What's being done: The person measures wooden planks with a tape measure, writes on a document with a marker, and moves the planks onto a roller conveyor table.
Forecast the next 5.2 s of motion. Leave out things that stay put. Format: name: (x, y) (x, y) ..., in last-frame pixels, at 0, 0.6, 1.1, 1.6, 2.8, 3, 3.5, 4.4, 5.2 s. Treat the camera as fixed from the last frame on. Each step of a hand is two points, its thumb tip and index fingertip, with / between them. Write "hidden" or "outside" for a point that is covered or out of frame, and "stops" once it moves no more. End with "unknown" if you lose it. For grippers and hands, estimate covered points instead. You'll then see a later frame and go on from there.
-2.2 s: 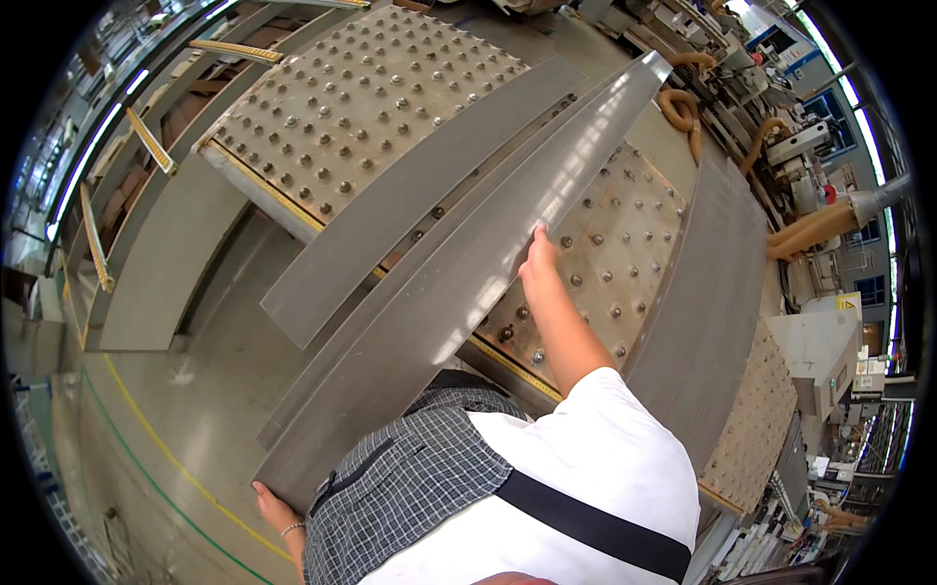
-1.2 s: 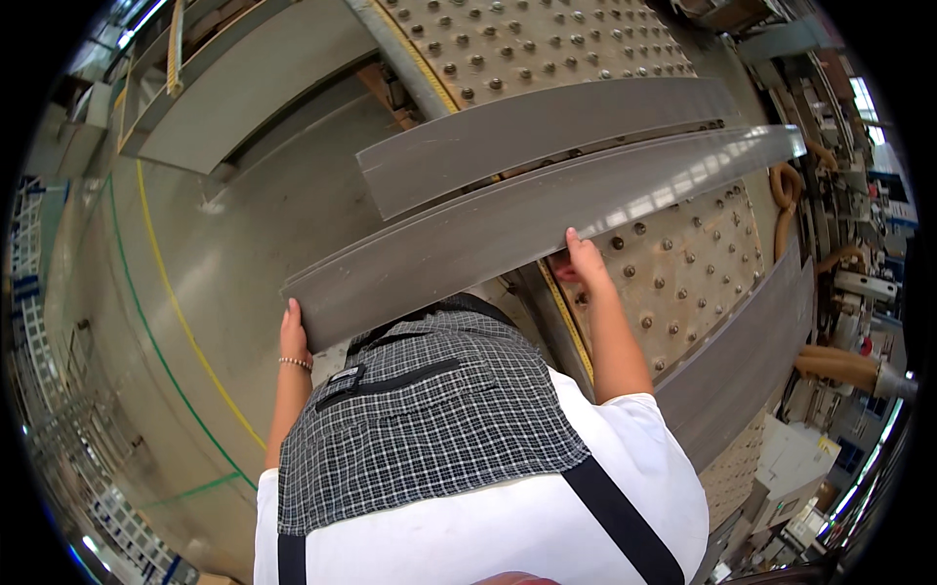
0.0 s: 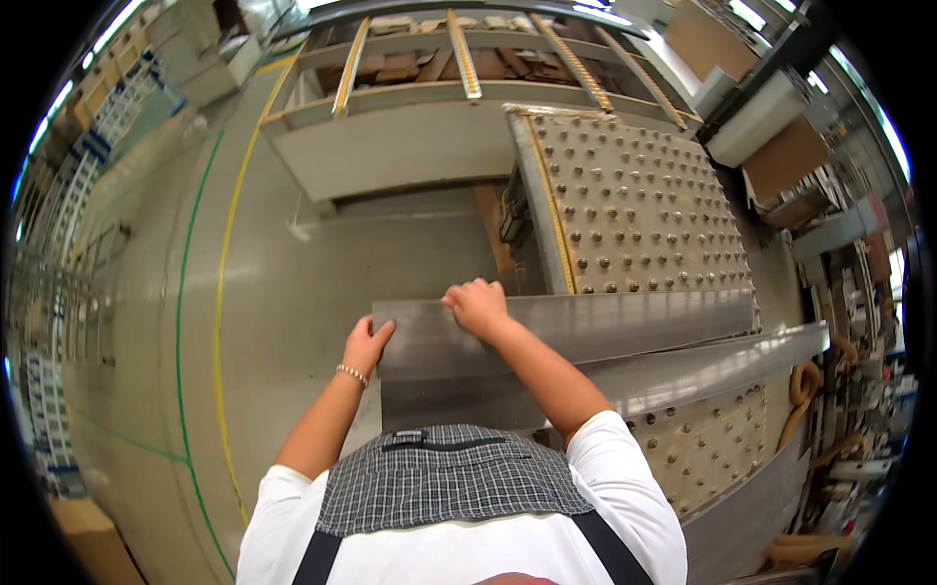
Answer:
long grey wooden planks: (622, 386) (622, 386) (622, 386) (590, 391) (499, 384) (438, 372) (360, 276) (284, 106) (341, 15)
shorter grey wooden plank: (571, 328) (576, 347) (605, 384) (578, 391) (447, 371) (370, 354) (302, 245) (255, 96) (326, 17)
left hand: (397, 322)/(383, 317) (304, 348)/(304, 366) (346, 358)/(342, 374) (390, 364)/(368, 372) (224, 322)/(237, 334) (186, 307)/(194, 325) (167, 233)/(174, 243) (146, 158)/(151, 166) (198, 81)/(195, 94)
right hand: (454, 301)/(459, 301) (606, 360)/(584, 371) (636, 400)/(621, 397) (630, 404)/(620, 426) (562, 392)/(545, 383) (569, 380)/(556, 366) (488, 261)/(478, 252) (335, 69)/(340, 76) (364, 9)/(364, 21)

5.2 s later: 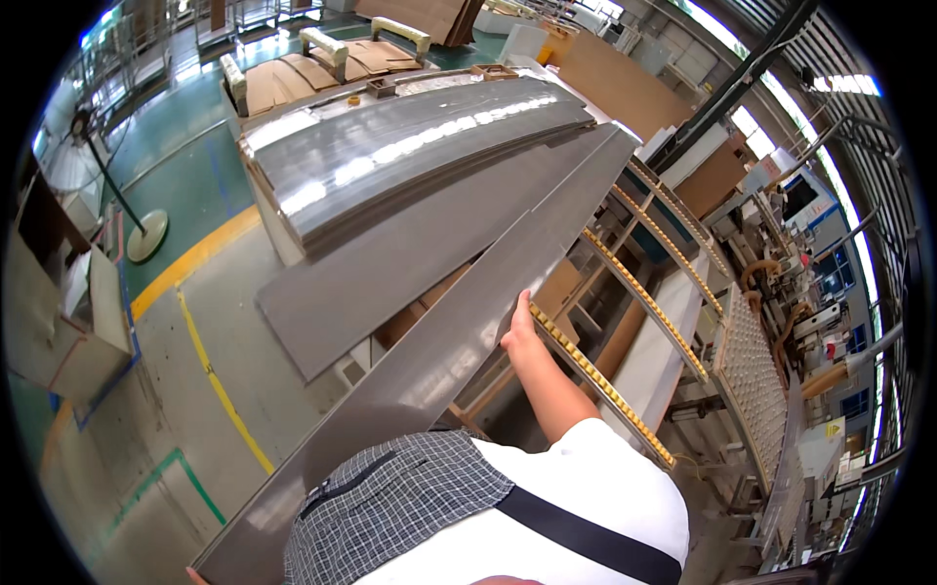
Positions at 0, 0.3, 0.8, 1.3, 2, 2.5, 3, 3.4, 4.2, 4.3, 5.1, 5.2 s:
long grey wooden planks: (476, 312) (475, 240) (444, 222) (390, 244) (447, 247) (447, 247) hidden hidden hidden hidden hidden hidden
shorter grey wooden plank: (458, 333) (446, 284) (427, 242) (389, 262) hidden hidden hidden hidden hidden hidden hidden hidden
left hand: (189, 557)/(200, 564) (174, 482)/(185, 498) (250, 342)/(261, 357) (268, 325)/(260, 339) (366, 493)/(356, 483) (418, 504)/(409, 492) (562, 557)/(560, 548) (641, 563)/(637, 556) (696, 543)/(694, 539) (713, 544)/(710, 540) (726, 584)/(725, 581) outside
right hand: (522, 289)/(497, 298) (517, 242)/(495, 251) (497, 219)/(507, 225) (413, 450)/(432, 442) (405, 583)/(415, 580) outside outside outside outside outside unknown

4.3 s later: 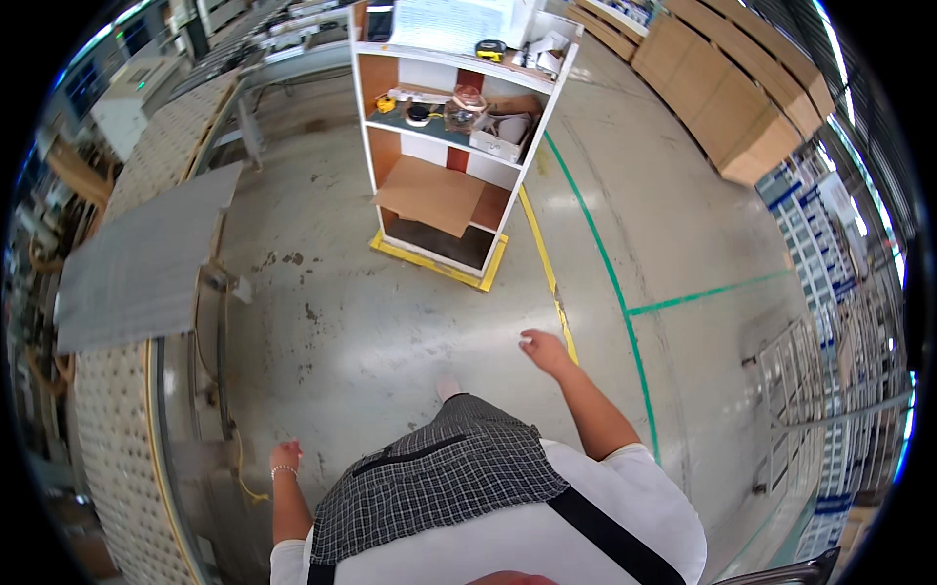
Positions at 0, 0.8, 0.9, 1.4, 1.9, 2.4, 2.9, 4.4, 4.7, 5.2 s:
black marker: hidden (528, 54) (531, 46) (426, 31) outside (454, 31) (465, 29) (468, 6) (459, 20) (474, 19)
black marker cap: hidden hidden hidden (409, 44) (414, 41) (431, 49) (430, 50) (428, 33) stops
printed paper form: (451, 22) (451, 22) (451, 22) (451, 22) (451, 22) (446, 28) (448, 34) (444, 41) (444, 45) (450, 53)
left hand: (298, 446)/(299, 457) (316, 238)/(314, 244) (320, 203)/(317, 206) (410, 49)/(414, 39) (417, 40)/(411, 45) (435, 53)/(426, 45) (434, 53)/(424, 46) (432, 36)/(425, 28) stops
right hand: (518, 344)/(520, 335) (531, 61)/(543, 66) (536, 53)/(548, 57) (421, 40)/(428, 29) (479, 9)/(482, 15) (454, 43)/(456, 37) (468, 40)/(469, 35) (468, 13)/(471, 11) (457, 29)/(458, 23) (476, 29)/(476, 24)

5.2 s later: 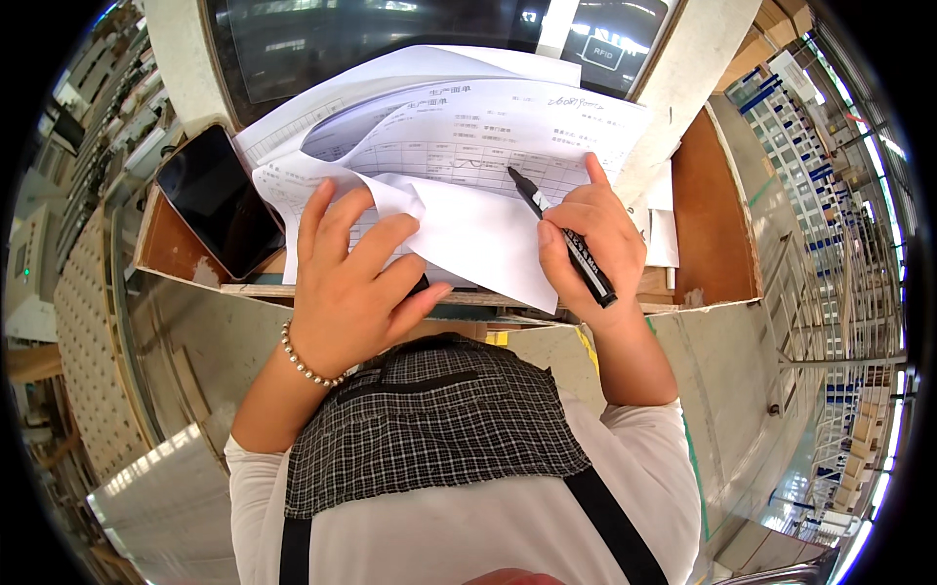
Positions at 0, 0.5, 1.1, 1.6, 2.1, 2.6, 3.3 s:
black marker: (562, 237) (648, 327) (528, 384) (545, 391) (702, 296) (606, 256) (606, 256)
black marker cap: (419, 285) (410, 284) (446, 365) hidden hidden hidden hidden
printed paper form: (454, 234) (450, 232) (417, 222) stops
left hand: (433, 290)/(401, 272) (442, 297)/(421, 271) (474, 406)/(475, 359) (502, 429)/(535, 342) (479, 374)/(463, 349) (424, 390)/(399, 369) (280, 412)/(278, 415)
right hand: (545, 227)/(550, 222) (636, 343)/(636, 324) (524, 401)/(518, 386) (561, 399)/(545, 389) (694, 293)/(697, 280) (642, 280)/(644, 261) (394, 305)/(391, 271)

